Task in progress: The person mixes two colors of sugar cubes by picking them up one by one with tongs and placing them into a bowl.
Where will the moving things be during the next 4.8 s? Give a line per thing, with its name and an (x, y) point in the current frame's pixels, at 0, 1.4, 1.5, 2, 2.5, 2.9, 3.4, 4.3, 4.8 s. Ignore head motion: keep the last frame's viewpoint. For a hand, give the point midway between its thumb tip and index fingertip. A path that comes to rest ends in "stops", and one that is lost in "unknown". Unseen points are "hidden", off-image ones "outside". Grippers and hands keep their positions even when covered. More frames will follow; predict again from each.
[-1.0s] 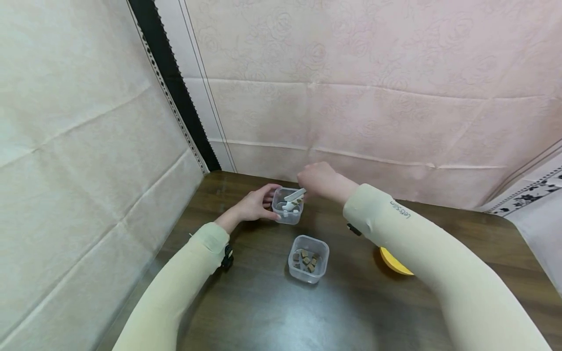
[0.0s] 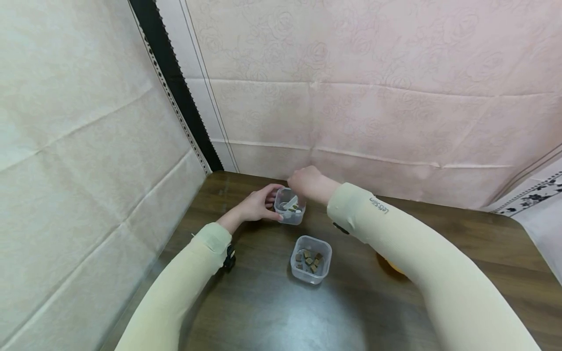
white tongs with leaf pattern: (293, 202) (303, 195) (305, 195) (320, 197) (343, 200) (364, 205) (388, 214) (419, 231) (418, 241)
white sugar cube: hidden (290, 204) (292, 203) (303, 202) (325, 204) (345, 208) (368, 217) (398, 231) (397, 242)
right hand: (299, 198) (316, 197) (319, 198) (333, 200) (357, 206) (382, 212) (406, 224) (440, 241) (432, 253)

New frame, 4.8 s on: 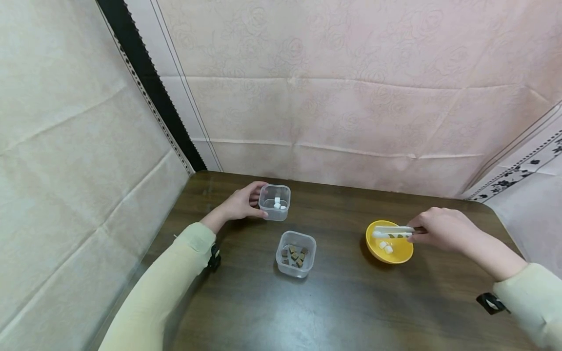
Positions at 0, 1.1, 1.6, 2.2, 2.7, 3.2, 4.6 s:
white tongs with leaf pattern: (396, 231) (397, 229) (377, 206) (327, 193) (300, 191) (285, 190) (277, 198)
right hand: (409, 241) (411, 238) (389, 216) (342, 201) (311, 195) (295, 192) (284, 193)

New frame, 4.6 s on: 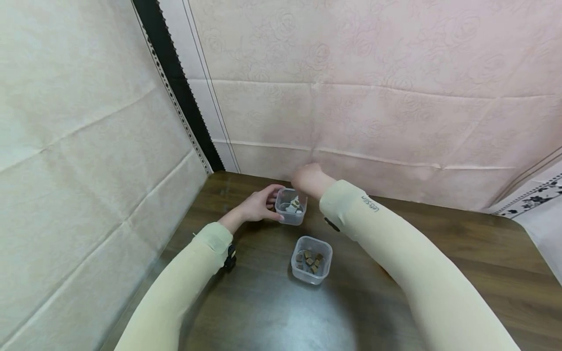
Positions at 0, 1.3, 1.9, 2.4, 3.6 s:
white tongs with leaf pattern: (295, 202) (295, 202) (294, 202) (293, 203) (307, 196)
right hand: (302, 197) (303, 203) (303, 200) (300, 201) (322, 199)

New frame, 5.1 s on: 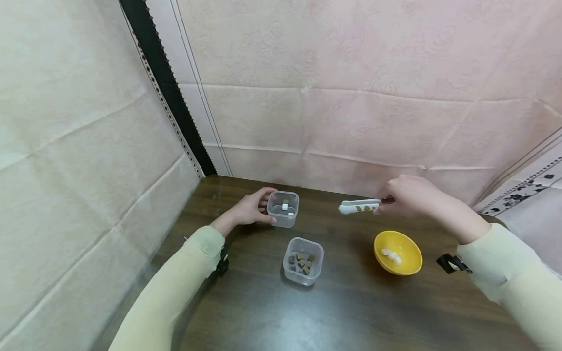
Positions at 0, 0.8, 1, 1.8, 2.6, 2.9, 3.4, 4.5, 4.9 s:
white tongs with leaf pattern: (363, 205) (395, 220) (403, 227) (406, 241) (411, 236) (402, 227) (365, 209) (304, 195) (298, 197)
white sugar cube: (343, 208) (375, 221) (382, 226) (387, 241) (393, 252) (393, 252) (393, 252) hidden hidden
right hand: (381, 211) (414, 230) (419, 237) (418, 250) (425, 246) (414, 236) (380, 219) (318, 202) (309, 203)

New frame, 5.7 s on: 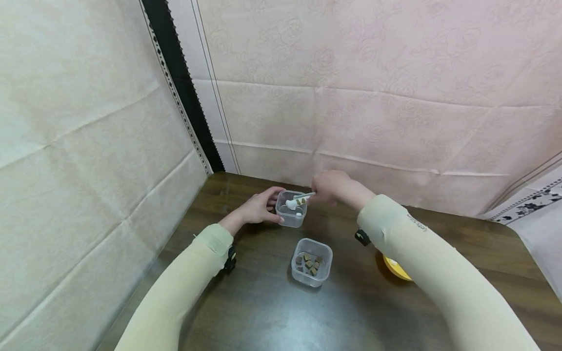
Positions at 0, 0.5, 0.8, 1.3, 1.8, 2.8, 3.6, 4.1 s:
white tongs with leaf pattern: (302, 199) (299, 202) (297, 204) (295, 205) (292, 204) (301, 201) (318, 204) (338, 208)
white sugar cube: hidden hidden hidden hidden hidden (290, 203) (301, 206) (321, 209)
right hand: (313, 203) (308, 202) (303, 200) (299, 200) (297, 200) (312, 202) (331, 209) (353, 214)

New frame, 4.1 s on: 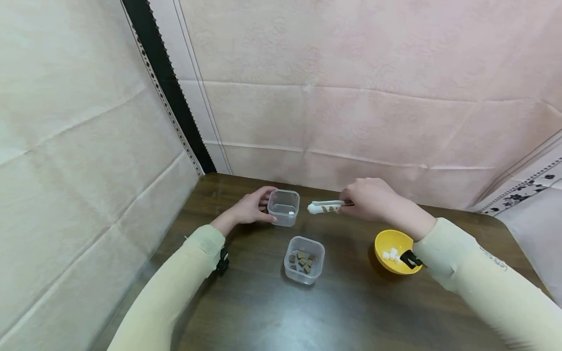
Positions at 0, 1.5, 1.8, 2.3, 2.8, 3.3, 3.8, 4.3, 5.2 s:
white tongs with leaf pattern: (328, 206) (397, 227) (409, 236) (408, 243) (410, 245) (402, 230) (364, 215) (332, 204) (301, 196)
white sugar cube: (312, 208) (376, 226) (390, 235) (390, 244) (393, 248) (389, 252) stops
right hand: (343, 212) (411, 236) (424, 245) (421, 252) (421, 253) (417, 239) (379, 221) (345, 207) (314, 197)

